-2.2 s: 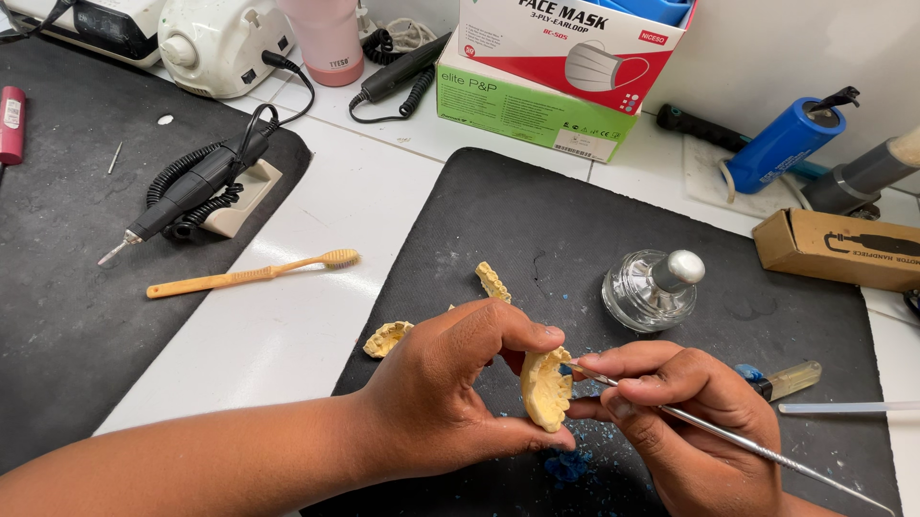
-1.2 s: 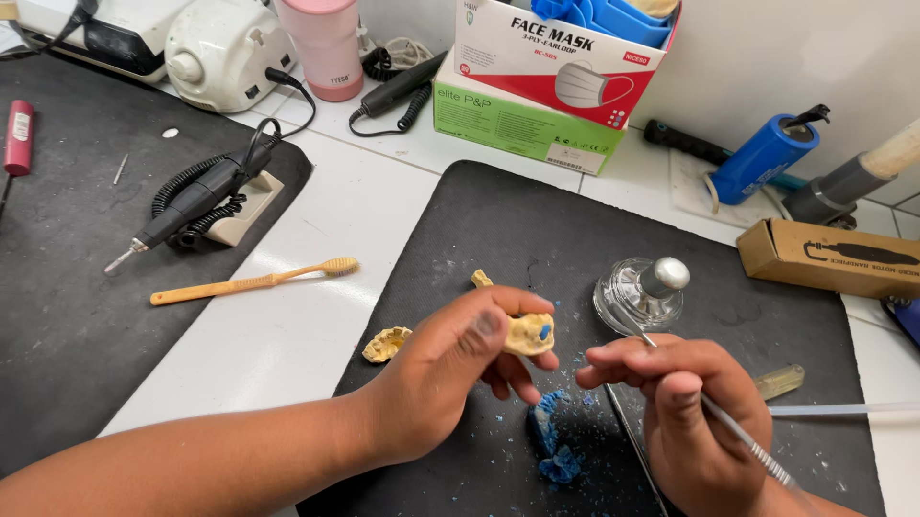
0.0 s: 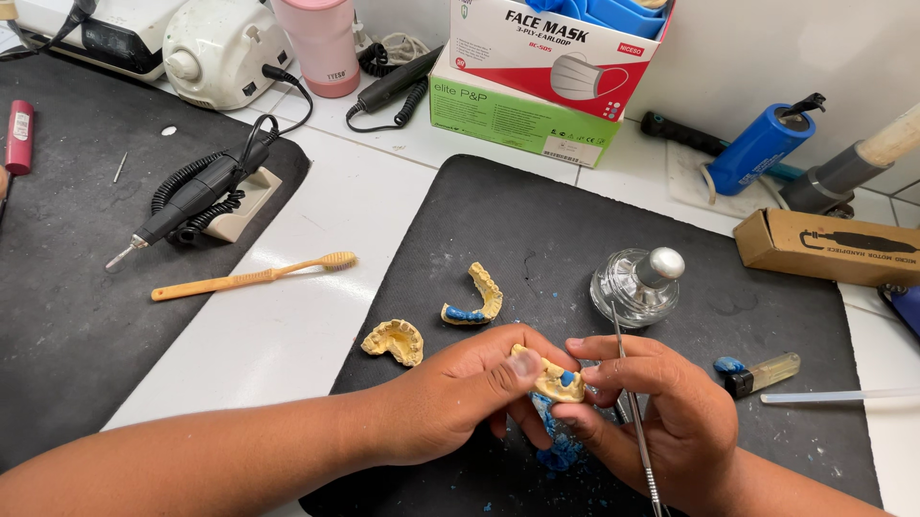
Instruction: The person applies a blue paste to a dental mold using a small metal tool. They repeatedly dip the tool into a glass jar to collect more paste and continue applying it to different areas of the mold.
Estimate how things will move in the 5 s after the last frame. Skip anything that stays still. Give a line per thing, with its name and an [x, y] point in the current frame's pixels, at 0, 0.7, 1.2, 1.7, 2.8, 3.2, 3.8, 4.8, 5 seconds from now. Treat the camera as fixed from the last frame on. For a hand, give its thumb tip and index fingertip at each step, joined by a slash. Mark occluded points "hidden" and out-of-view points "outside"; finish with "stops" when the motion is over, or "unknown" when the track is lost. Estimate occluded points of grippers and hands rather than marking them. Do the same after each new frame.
yellow dental cast with one blue wax tooth: [553, 381] [539, 379] [512, 366] [510, 361] [515, 380] [515, 379] [512, 380] stops
metal wax carver with flat blade: [635, 414] [634, 424] [677, 421] [667, 430] [640, 460] [648, 454] [673, 445] [689, 431] [686, 433]
left hand: [531, 350]/[564, 380] [556, 424]/[555, 374] [551, 405]/[555, 343] [541, 407]/[534, 342] [540, 422]/[537, 361] [540, 418]/[535, 359] [532, 420]/[528, 360] [540, 408]/[534, 360] [541, 409]/[533, 359]
right hand: [562, 411]/[593, 373] [565, 412]/[588, 373] [652, 390]/[616, 363] [608, 403]/[606, 380] [587, 436]/[590, 426] [589, 436]/[586, 422] [597, 424]/[598, 416] [596, 400]/[604, 400] [596, 402]/[604, 404]

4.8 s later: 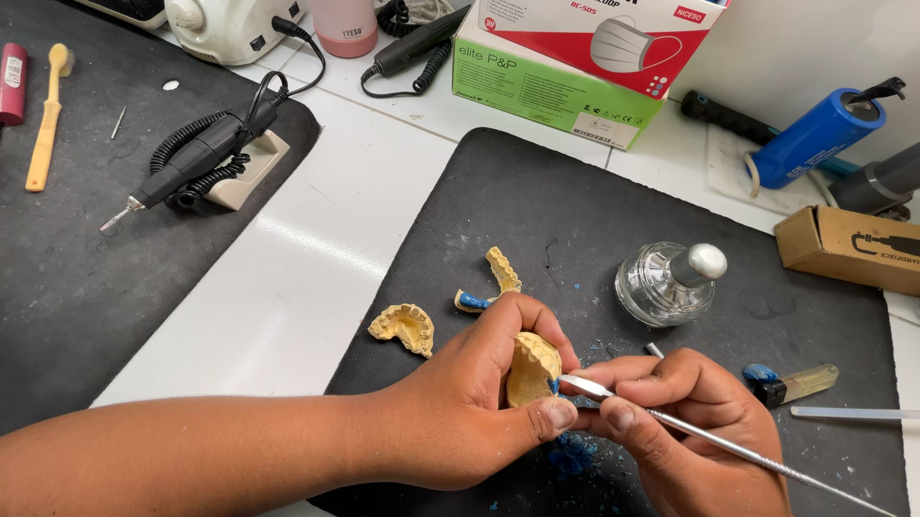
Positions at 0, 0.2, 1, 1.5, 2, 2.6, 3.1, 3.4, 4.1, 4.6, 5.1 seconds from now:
metal wax carver with flat blade: [726, 444] [723, 446] [719, 434] [715, 420] [707, 418] [696, 412] [703, 415] [698, 413] [683, 405] [706, 397] [734, 421]
left hand: [569, 410]/[562, 356] [569, 411]/[562, 355] [556, 408]/[549, 354] [563, 398]/[552, 344] [557, 402]/[546, 345] [557, 399]/[545, 345] [555, 401]/[546, 345] [552, 400]/[539, 346] [550, 397]/[534, 344] [564, 409]/[556, 336] [549, 400]/[579, 365]
right hand: [623, 401]/[632, 402] [623, 404]/[632, 407] [615, 392]/[620, 398] [624, 377]/[627, 385] [615, 379]/[614, 386] [614, 379]/[619, 390] [617, 378]/[621, 387] [612, 376]/[611, 387] [606, 378]/[603, 386] [641, 372]/[632, 382] [659, 379]/[657, 384]

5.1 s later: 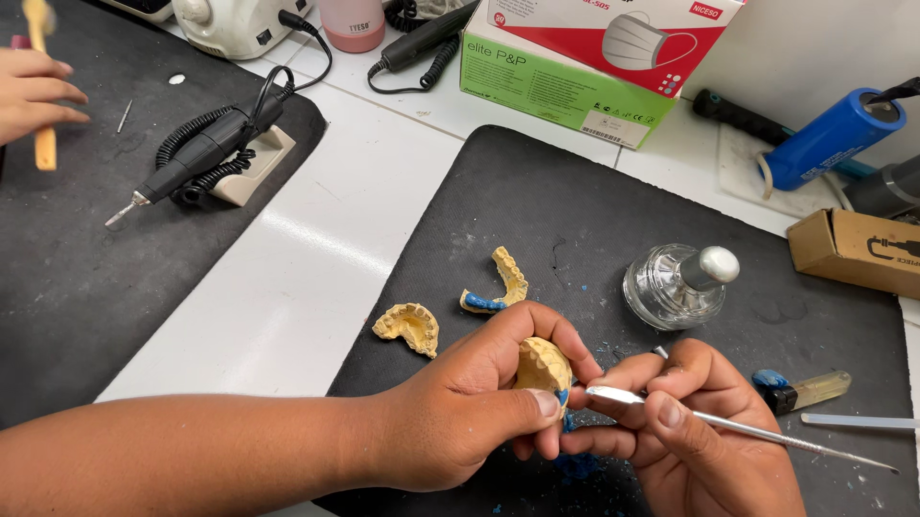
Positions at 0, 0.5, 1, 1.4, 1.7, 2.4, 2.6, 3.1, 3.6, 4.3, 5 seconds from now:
yellow dental cast with one blue wax tooth: [543, 372] [546, 377] [542, 379] [544, 383] [537, 362] [571, 376] [576, 385] [573, 366] [571, 360] [561, 378] [578, 378]
metal wax carver with flat blade: [740, 428] [745, 454] [744, 421] [740, 422] [795, 402] [728, 411] [732, 412] [727, 409] [686, 417] [650, 379] [687, 455]
left hand: [553, 404]/[583, 369] [557, 412]/[591, 369] [564, 388]/[565, 342] [562, 390]/[571, 352] [555, 360]/[569, 333] [565, 388]/[596, 319] [570, 401]/[602, 339] [571, 403]/[573, 332] [563, 409]/[578, 331] [537, 456]/[546, 369] [574, 410]/[585, 359]
right hand: [664, 385]/[662, 389] [662, 411]/[665, 402] [661, 390]/[663, 384] [650, 390]/[658, 378] [714, 367]/[709, 365] [615, 385]/[619, 357] [619, 385]/[627, 364] [641, 377]/[625, 349] [603, 402]/[626, 378] [593, 371]/[615, 366] [600, 406]/[647, 408]

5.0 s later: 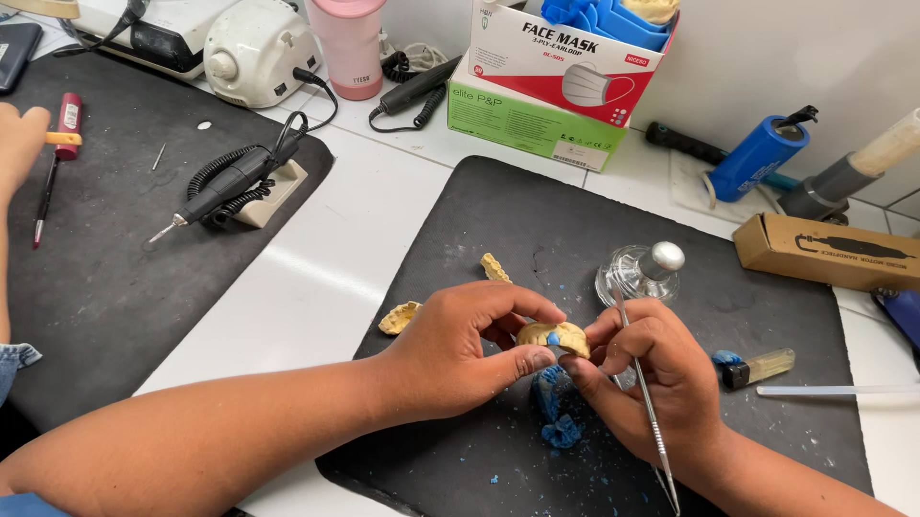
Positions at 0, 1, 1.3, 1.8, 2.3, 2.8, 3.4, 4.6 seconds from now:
yellow dental cast with one blue wax tooth: [553, 340] [555, 339] [556, 339] [558, 339] [552, 359] [551, 384] [559, 380] [518, 350]
metal wax carver with flat blade: [647, 399] [645, 389] [646, 387] [660, 391] [642, 394] [665, 407] [658, 420] [626, 419]
left hand: [549, 358]/[557, 321] [544, 359]/[556, 324] [539, 358]/[557, 326] [544, 357]/[568, 313] [552, 392]/[587, 312] [548, 425]/[591, 316] [550, 420]/[583, 283] [562, 410]/[528, 335]
right hand: [576, 369]/[612, 363] [576, 372]/[606, 362] [576, 373]/[607, 361] [586, 369]/[621, 362] [572, 378]/[590, 364] [622, 382]/[593, 375] [614, 398]/[601, 387] [594, 412]/[602, 404]

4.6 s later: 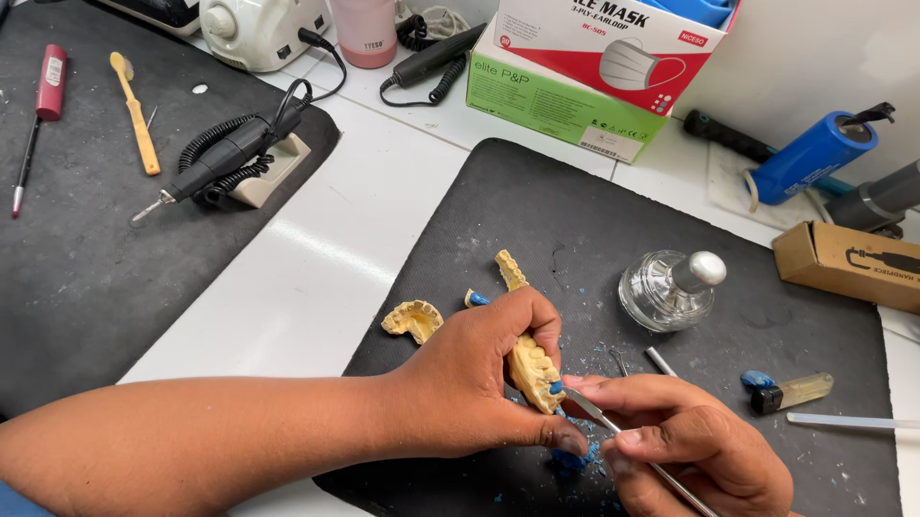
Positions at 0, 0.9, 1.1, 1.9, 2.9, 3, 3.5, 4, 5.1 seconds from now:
yellow dental cast with one blue wax tooth: [533, 373] [548, 373] [552, 374] [546, 385] [544, 389] [544, 390] stops
metal wax carver with flat blade: [654, 464] [685, 441] [699, 435] [683, 465] [670, 474] [671, 474] [670, 476] [673, 474] [679, 474]
left hand: [582, 455]/[545, 355] [584, 433]/[552, 351] [584, 437]/[551, 355] [574, 447]/[545, 360] [579, 450]/[551, 364] [581, 454]/[550, 365] [580, 453]/[553, 365] [577, 454]/[554, 362] [580, 464]/[555, 368]
right hand: [614, 448]/[627, 446] [643, 415]/[636, 395] [639, 401]/[639, 382] [631, 442]/[636, 432] [617, 450]/[622, 448] [617, 454]/[629, 452] [615, 457]/[626, 455] [622, 461]/[629, 456] [618, 454]/[625, 446]

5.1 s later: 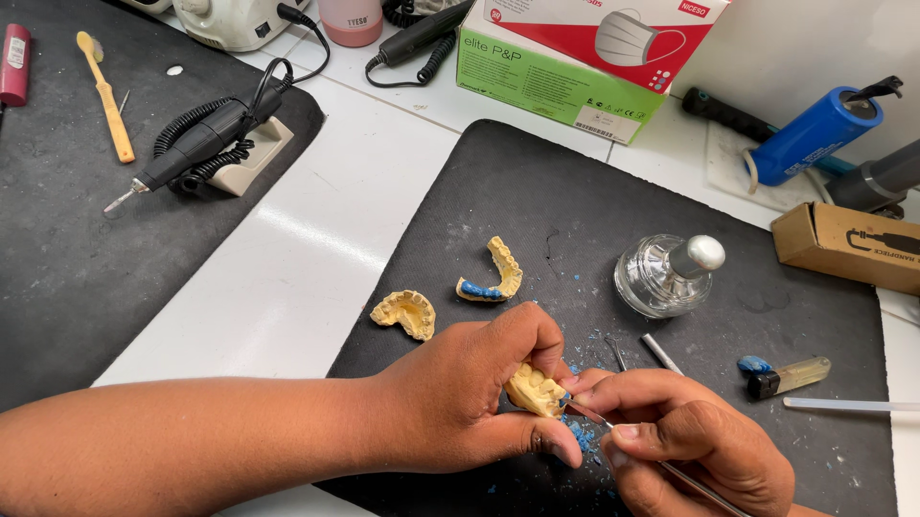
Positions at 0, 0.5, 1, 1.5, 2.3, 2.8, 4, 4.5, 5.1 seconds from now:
yellow dental cast with one blue wax tooth: [536, 391] [535, 387] [519, 351] [514, 357] [585, 460] [589, 419] [661, 482] [610, 419] [602, 432]
metal wax carver with flat blade: [673, 468] [673, 474] [740, 490] outside outside outside [851, 479] [768, 441] [711, 428]
left hand: [571, 461]/[546, 361] [571, 453]/[546, 360] [531, 368]/[542, 329] [537, 419]/[558, 339] [602, 476]/[606, 425] [601, 444]/[619, 402] [635, 467]/[704, 493] [601, 417]/[634, 404] [605, 448]/[611, 426]
right hand: [610, 447]/[618, 440] [610, 454]/[625, 455] [643, 414]/[648, 395] [627, 453]/[608, 448] outside/[631, 496] outside [841, 485]/[826, 459] [794, 468]/[789, 447] [729, 465]/[746, 452]

